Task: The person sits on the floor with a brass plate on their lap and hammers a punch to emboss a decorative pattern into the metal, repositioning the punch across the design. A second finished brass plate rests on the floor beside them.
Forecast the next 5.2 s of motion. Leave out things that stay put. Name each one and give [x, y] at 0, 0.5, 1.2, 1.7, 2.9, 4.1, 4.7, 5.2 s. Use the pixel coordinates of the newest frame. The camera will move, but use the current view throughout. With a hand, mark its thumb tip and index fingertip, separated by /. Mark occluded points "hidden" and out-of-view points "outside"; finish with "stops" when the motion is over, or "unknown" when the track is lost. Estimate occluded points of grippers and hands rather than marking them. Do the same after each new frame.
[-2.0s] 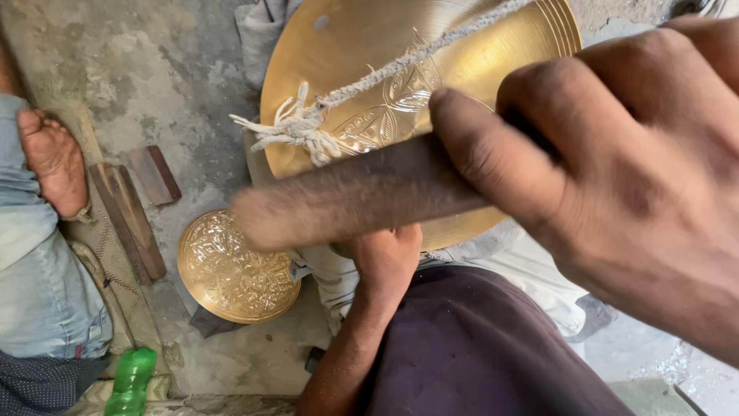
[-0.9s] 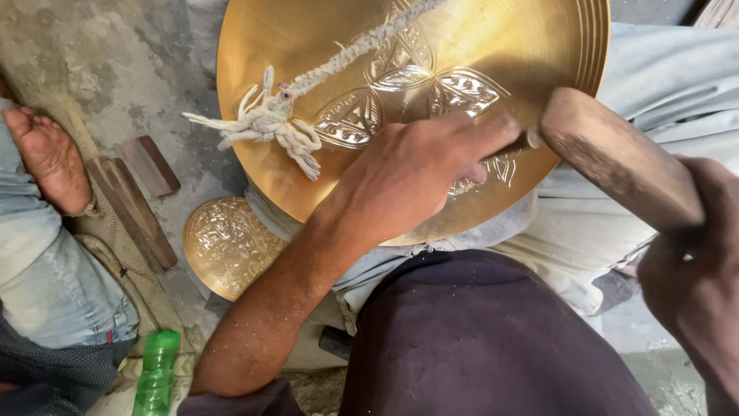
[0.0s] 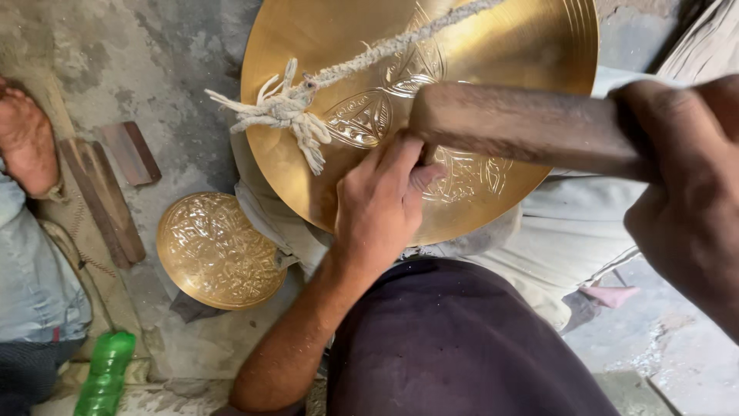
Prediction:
wooden mallet stick: [566, 133] [474, 166] [694, 160] [676, 201] [733, 234] [680, 243] outside outside
metal punch: [427, 150] [453, 150] [486, 150] [345, 194] [403, 192] [361, 173] [383, 141] [394, 140]
large brass plate with rope tied across it: [419, 79] [419, 79] [419, 79] [419, 79] [410, 121] [413, 139] [416, 92] [416, 92]
left hand: [441, 164]/[424, 140] [407, 182]/[383, 191] [451, 164]/[479, 133] [380, 184]/[351, 152] [422, 209]/[400, 190] [402, 185]/[360, 152] [419, 148]/[389, 143] [426, 147]/[398, 136]
right hand: [658, 139]/[628, 92] [593, 151]/[546, 95] [628, 215]/[661, 180] [625, 246]/[670, 211] [722, 253]/[708, 178] [627, 255]/[675, 223] [669, 46]/outside [690, 38]/outside

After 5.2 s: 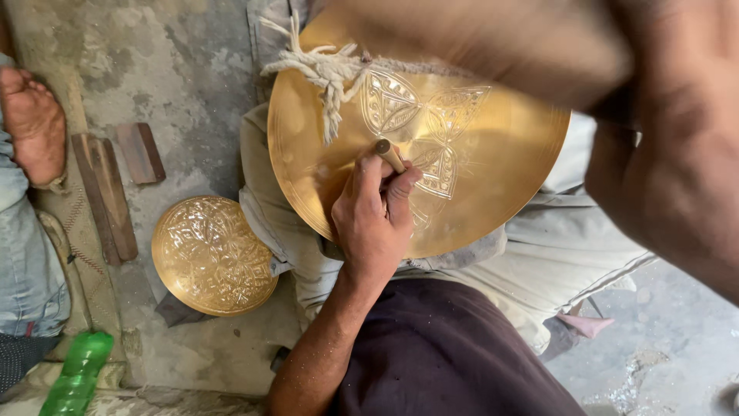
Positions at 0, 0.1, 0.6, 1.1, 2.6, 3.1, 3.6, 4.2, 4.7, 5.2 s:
wooden mallet stick: [543, 52] [501, 100] [511, 107] [577, 107] [565, 114] [471, 152] [447, 166] [421, 196] [524, 176] [621, 120]
metal punch: [393, 158] [398, 161] [403, 165] [408, 166] [396, 172] [392, 194] hidden hidden [336, 202] [397, 141]
left hand: [419, 167]/[396, 155] [422, 171]/[400, 157] [425, 178]/[402, 161] [426, 182]/[405, 155] [416, 181]/[395, 162] [418, 191]/[401, 192] [416, 201]/[405, 215] [425, 202]/[408, 213] [388, 199]/[365, 188] [415, 157]/[394, 115]
right hand: [617, 100]/[555, 44] [609, 115]/[545, 50] [597, 132]/[553, 65] [595, 148]/[563, 91] [607, 181]/[604, 144] [554, 140]/[524, 108] [551, 137]/[495, 99] [509, 154]/[470, 114] [592, 179]/[574, 130] [633, 172]/[646, 134]

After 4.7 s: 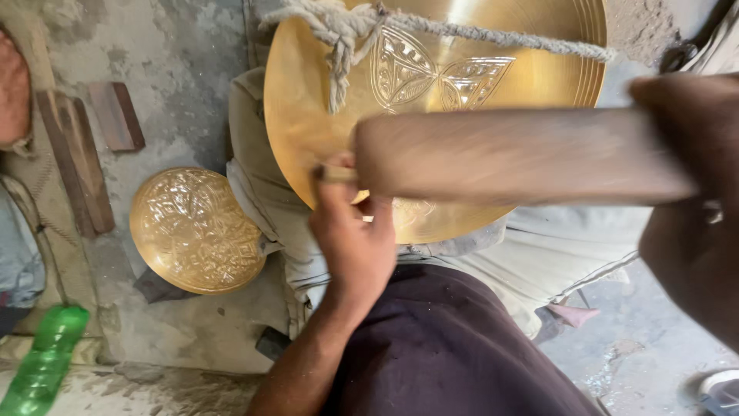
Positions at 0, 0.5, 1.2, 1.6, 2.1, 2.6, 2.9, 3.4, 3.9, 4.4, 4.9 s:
wooden mallet stick: [554, 156] [654, 102] [662, 142] [682, 115] [539, 105] [608, 108] [711, 104] [598, 201] [613, 212] [663, 144] [658, 136]
metal punch: [338, 176] [413, 109] [481, 125] [471, 120] [407, 133] [411, 119] [416, 117] [496, 152] [437, 96] [410, 131] [453, 133]
left hand: [397, 175]/[371, 162] [431, 129]/[412, 77] [452, 142]/[486, 111] [452, 139]/[477, 104] [427, 144]/[399, 116] [438, 142]/[415, 109] [443, 142]/[420, 102] [459, 154]/[498, 138] [460, 133]/[451, 95] [435, 152]/[411, 123] [462, 160]/[463, 117]
right hand: [632, 162]/[622, 103] [660, 159]/[682, 117] [647, 182]/[665, 137] [627, 171]/[660, 115] [643, 123]/[628, 53] [683, 169]/[669, 90] [686, 143]/[678, 72] [615, 238]/[636, 210] [572, 255]/[606, 232] [626, 171]/[639, 118] [662, 176]/[650, 128]

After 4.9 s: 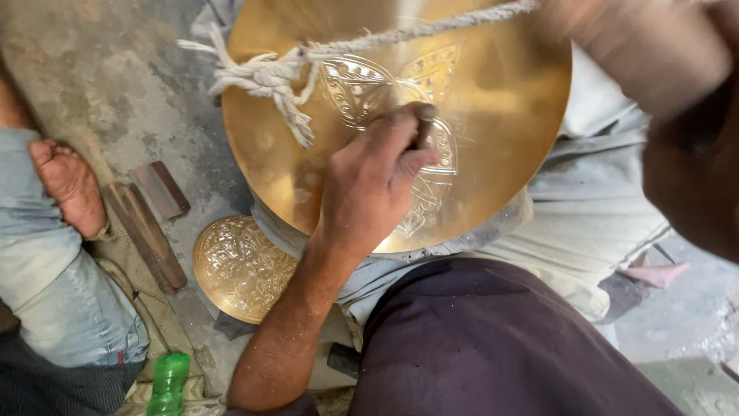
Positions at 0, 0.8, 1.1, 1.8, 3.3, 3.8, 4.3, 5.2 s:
wooden mallet stick: [658, 58] [567, 238] [649, 220] [654, 123] [621, 57] [673, 51] [515, 70] [609, 0]
metal punch: [421, 127] [501, 201] [484, 139] [475, 136] [423, 134] [459, 130] [388, 155] [395, 134]
left hand: [440, 151]/[425, 109] [482, 185]/[505, 184] [463, 161]/[493, 121] [446, 147]/[469, 124] [439, 157]/[422, 121] [448, 151]/[452, 118] [407, 155]/[384, 144] [419, 146]/[396, 124]
right hand: [681, 101]/[642, 53] [560, 261]/[601, 236] [591, 251]/[643, 238] [604, 183]/[629, 157] [653, 103]/[631, 66] [649, 105]/[620, 69] [633, 63]/[585, 28] [668, 47]/[608, 3]

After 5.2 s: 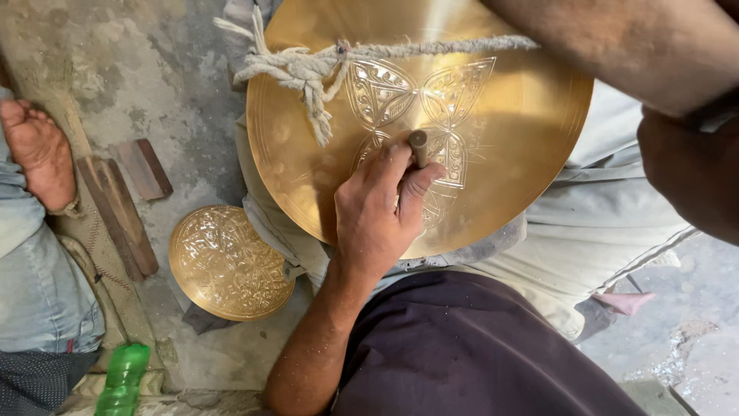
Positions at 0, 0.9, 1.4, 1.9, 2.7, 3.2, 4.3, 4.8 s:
wooden mallet stick: [641, 52] [636, 208] [688, 103] [626, 158] [640, 236] [655, 168] [587, 137] [605, 122]
metal punch: [419, 150] [482, 147] [418, 157] [490, 162] [515, 184] [494, 167] [420, 145] [435, 155]
left hand: [442, 166]/[422, 140] [476, 172]/[480, 140] [443, 175]/[419, 155] [469, 185]/[486, 151] [484, 189]/[517, 167] [471, 183]/[490, 157] [442, 165]/[421, 140] [452, 175]/[437, 150]
right hand: [690, 104]/[641, 55] [630, 236]/[651, 206] [656, 146]/[645, 103] [665, 194]/[654, 163] [603, 273]/[637, 249] [605, 214]/[622, 209] [610, 143]/[624, 131] [608, 142]/[621, 129]

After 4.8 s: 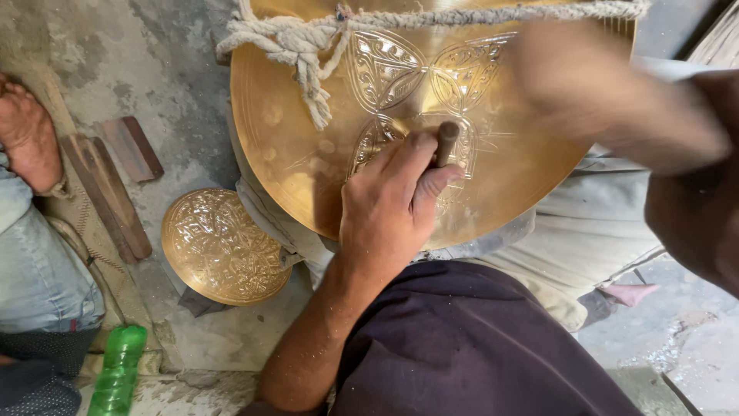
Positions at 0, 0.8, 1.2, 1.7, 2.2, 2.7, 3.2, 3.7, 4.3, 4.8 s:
wooden mallet stick: [641, 110] [614, 87] [506, 77] [606, 88] [543, 110] [737, 20] [650, 108] [638, 53] [488, 161] [377, 146]
metal punch: [445, 144] [442, 154] [397, 171] [391, 173] [433, 156] [473, 138] [467, 138] [397, 166] hidden hidden
left hand: [463, 167]/[447, 139] [450, 173]/[435, 140] [424, 177]/[402, 174] [428, 175]/[407, 171] [443, 175]/[416, 172] [487, 173]/[460, 140] [471, 162]/[449, 138] [432, 176]/[408, 173] [422, 197]/[408, 215] [416, 199]/[405, 203]
right hand: [643, 133]/[659, 118] [655, 103]/[673, 81] [621, 105]/[635, 81] [668, 101]/[682, 76] [656, 96]/[669, 65] [679, 109]/[690, 79] [660, 127]/[671, 96] [643, 130]/[649, 100] [613, 152]/[602, 117] [552, 106]/[506, 47]

